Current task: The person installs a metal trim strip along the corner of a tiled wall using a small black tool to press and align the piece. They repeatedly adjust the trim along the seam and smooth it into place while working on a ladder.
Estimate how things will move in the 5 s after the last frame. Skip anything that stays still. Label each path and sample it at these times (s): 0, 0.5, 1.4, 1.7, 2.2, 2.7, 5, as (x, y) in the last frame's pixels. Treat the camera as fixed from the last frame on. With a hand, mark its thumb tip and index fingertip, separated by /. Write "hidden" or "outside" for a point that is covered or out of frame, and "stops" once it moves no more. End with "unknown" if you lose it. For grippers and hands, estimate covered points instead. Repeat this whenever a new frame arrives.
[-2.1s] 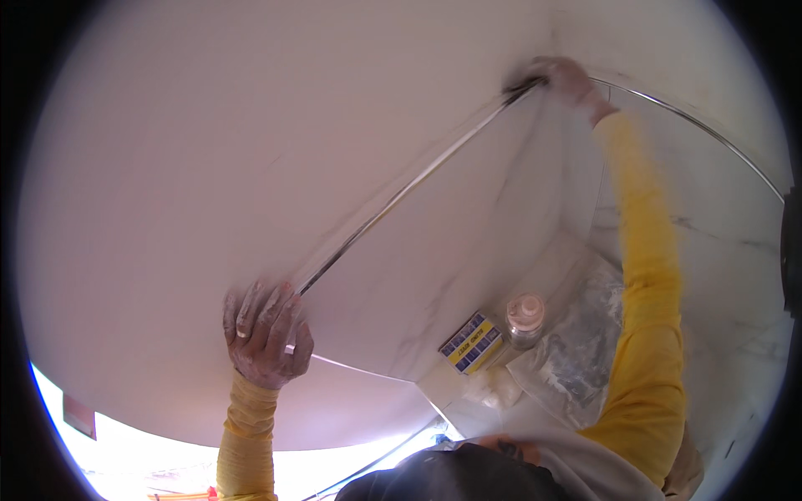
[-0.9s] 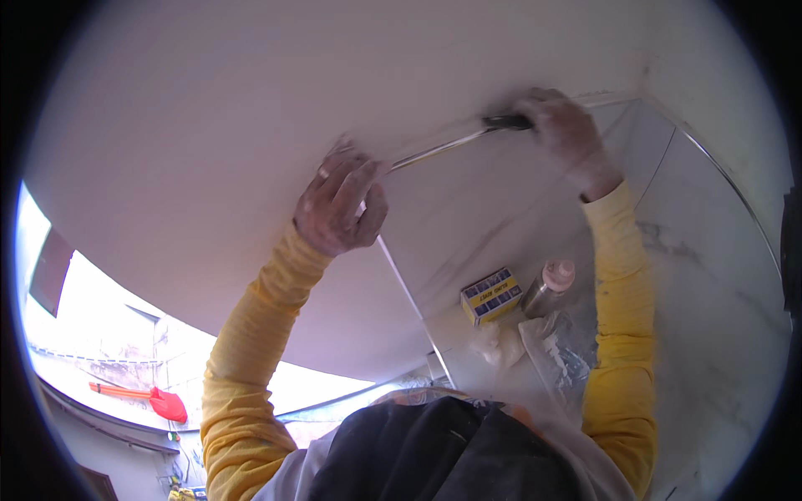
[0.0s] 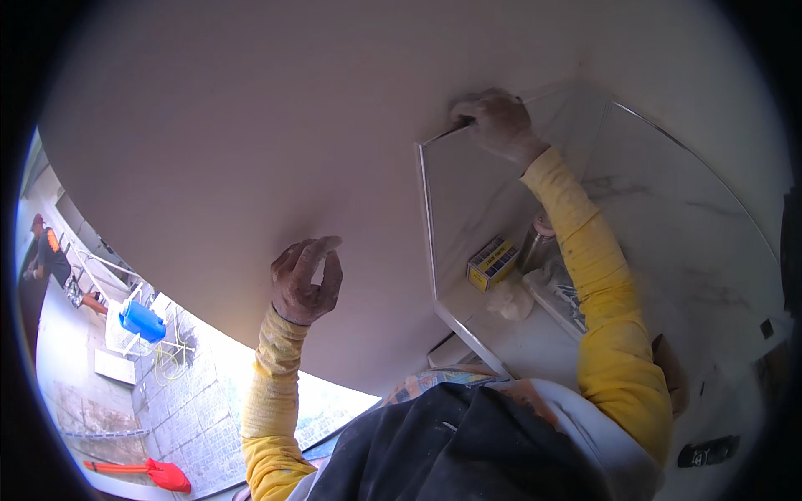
black sandpaper: (465, 119) (422, 147) (572, 83) (549, 88) (490, 108) (438, 281) (418, 317)
left hand: (330, 257)/(334, 238) (398, 156)/(386, 120) (423, 146)/(434, 134) (419, 144)/(429, 133) (446, 237)/(418, 199) (419, 278)/(416, 257) (419, 315)/(414, 308)
right hand: (470, 119)/(462, 119) (424, 144)/(412, 134) (577, 85)/(565, 83) (555, 91)/(547, 86) (480, 114)/(477, 102) (456, 264)/(439, 252) (462, 56)/(490, 32)

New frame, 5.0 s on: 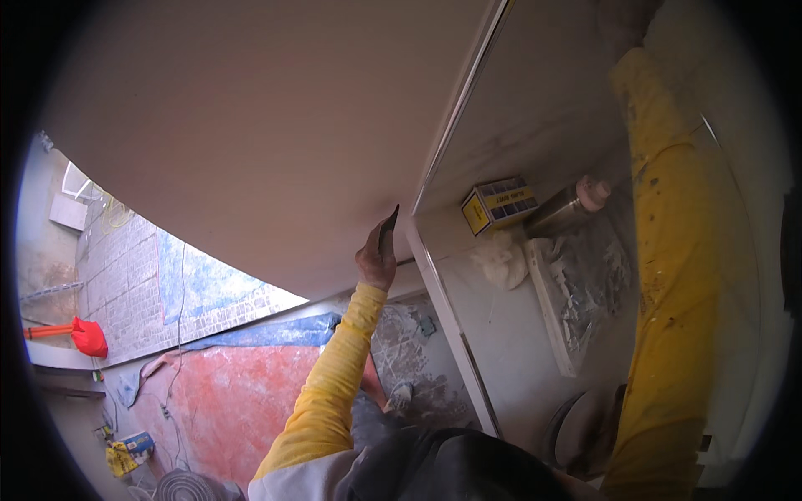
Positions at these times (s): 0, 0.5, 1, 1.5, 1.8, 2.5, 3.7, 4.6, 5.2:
black sandpaper: (388, 228) (470, 91) (390, 170) (440, 134) (390, 219) (423, 73) (403, 213) (413, 205) (341, 296)
left hand: (391, 227)/(389, 214) (467, 66)/(451, 36) (394, 181)/(384, 168) (436, 149)/(427, 136) (396, 221)/(388, 213) (434, 93)/(422, 79) (404, 220)/(397, 210) (409, 211)/(405, 201) (340, 303)/(339, 291)

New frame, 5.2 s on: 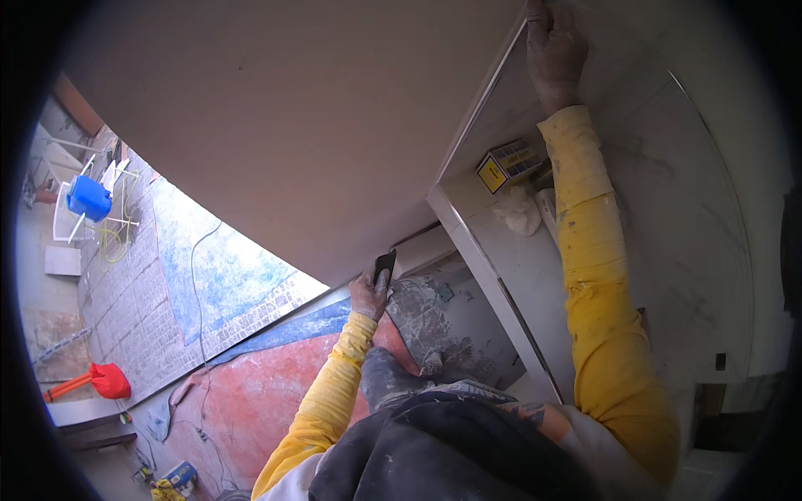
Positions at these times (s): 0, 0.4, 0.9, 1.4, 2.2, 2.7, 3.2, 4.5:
black sandpaper: (385, 266) (372, 257) (357, 263) (496, 3) (484, 3) (469, 72) (430, 167) (436, 162)
left hand: (386, 272)/(381, 262) (373, 265)/(367, 256) (359, 270)/(355, 257) (503, 20)/(483, 7) (493, 23)/(470, 0) (468, 76)/(453, 57) (431, 173)/(418, 164) (437, 166)/(424, 156)
right hand: (527, 2)/(536, 5) (491, 83)/(498, 94) (442, 189)/(447, 188) (494, 243)/(502, 230) stops

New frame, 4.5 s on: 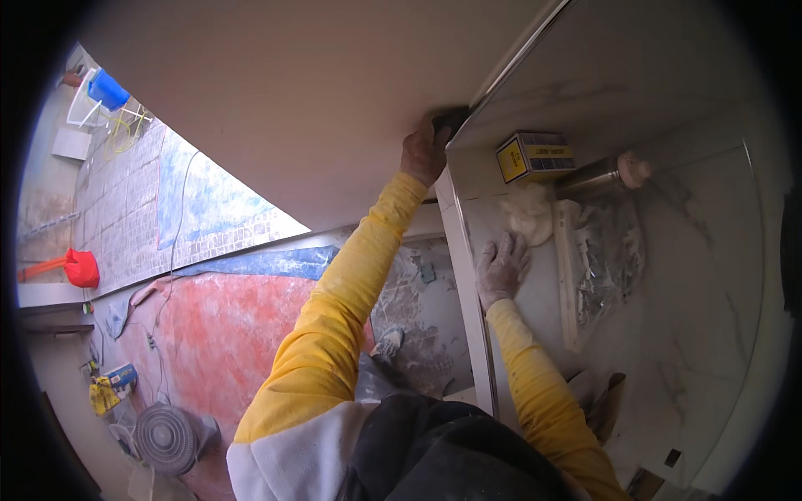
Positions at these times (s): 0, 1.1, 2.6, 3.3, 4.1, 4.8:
black sandpaper: (451, 120) (472, 89) (375, 236) outside outside outside
left hand: (451, 125)/(439, 109) (461, 97)/(454, 83) (370, 245)/(366, 226) unknown
right hand: (492, 243)/(505, 232) (491, 243)/(503, 231) (374, 260)/(394, 194) outside unknown

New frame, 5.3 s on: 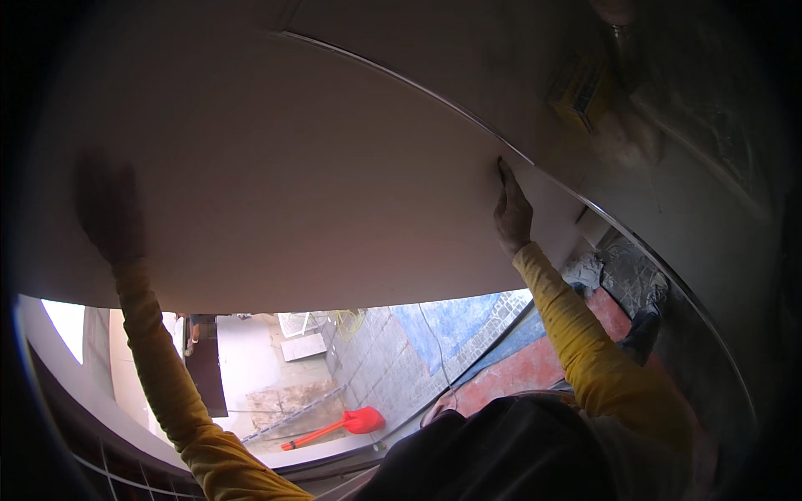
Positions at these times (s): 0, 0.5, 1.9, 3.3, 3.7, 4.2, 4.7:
black sandpaper: (501, 169) (362, 83) (531, 189) (448, 113) (480, 160) (529, 196) (383, 56)
left hand: (130, 169)/(110, 148) (127, 168)/(105, 143) (115, 185)/(118, 157) (119, 173)/(109, 145) (142, 151)/(117, 132) (328, 28)/outside outside
right hand: (499, 190)/(498, 159) (352, 102)/(330, 68) (528, 188)/(534, 184) (448, 134)/(432, 107) (480, 180)/(483, 161) (528, 193)/(523, 161) (397, 60)/(377, 8)

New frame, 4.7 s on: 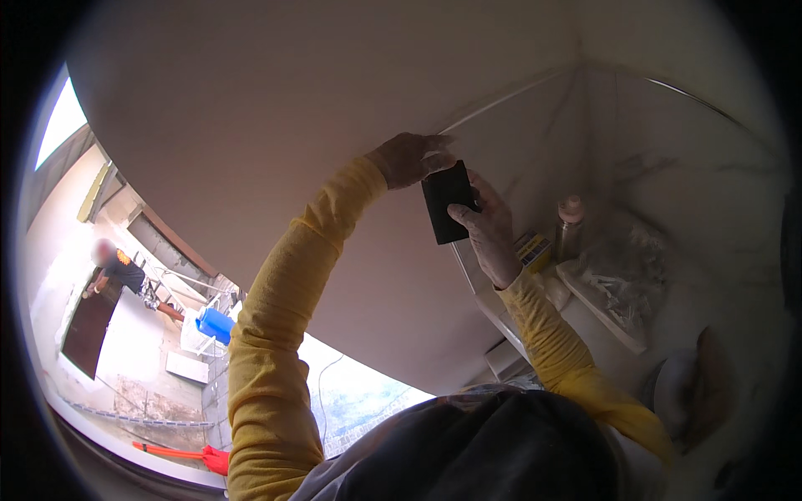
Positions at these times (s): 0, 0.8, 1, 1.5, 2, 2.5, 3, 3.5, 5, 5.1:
black sandpaper: (449, 202) (464, 96) (515, 67) (460, 87) (473, 91) (560, 56) (582, 48) (580, 48) (574, 37) (567, 37)
left hand: (449, 152)/(444, 137) (258, 85)/(245, 52) (256, 85)/(241, 53) (255, 84)/(236, 54) (306, 51)/(284, 22) (312, 50)/(291, 16) (305, 55)/(281, 22) stops
right hand: (455, 209)/(458, 176) (427, 86)/(441, 81) (494, 58)/(498, 61) (438, 77)/(451, 74) (433, 84)/(470, 81) (542, 44)/(555, 46) (562, 39)/(564, 42) (560, 45)/(564, 46) (551, 26)/(561, 28) (549, 25)/(560, 26)

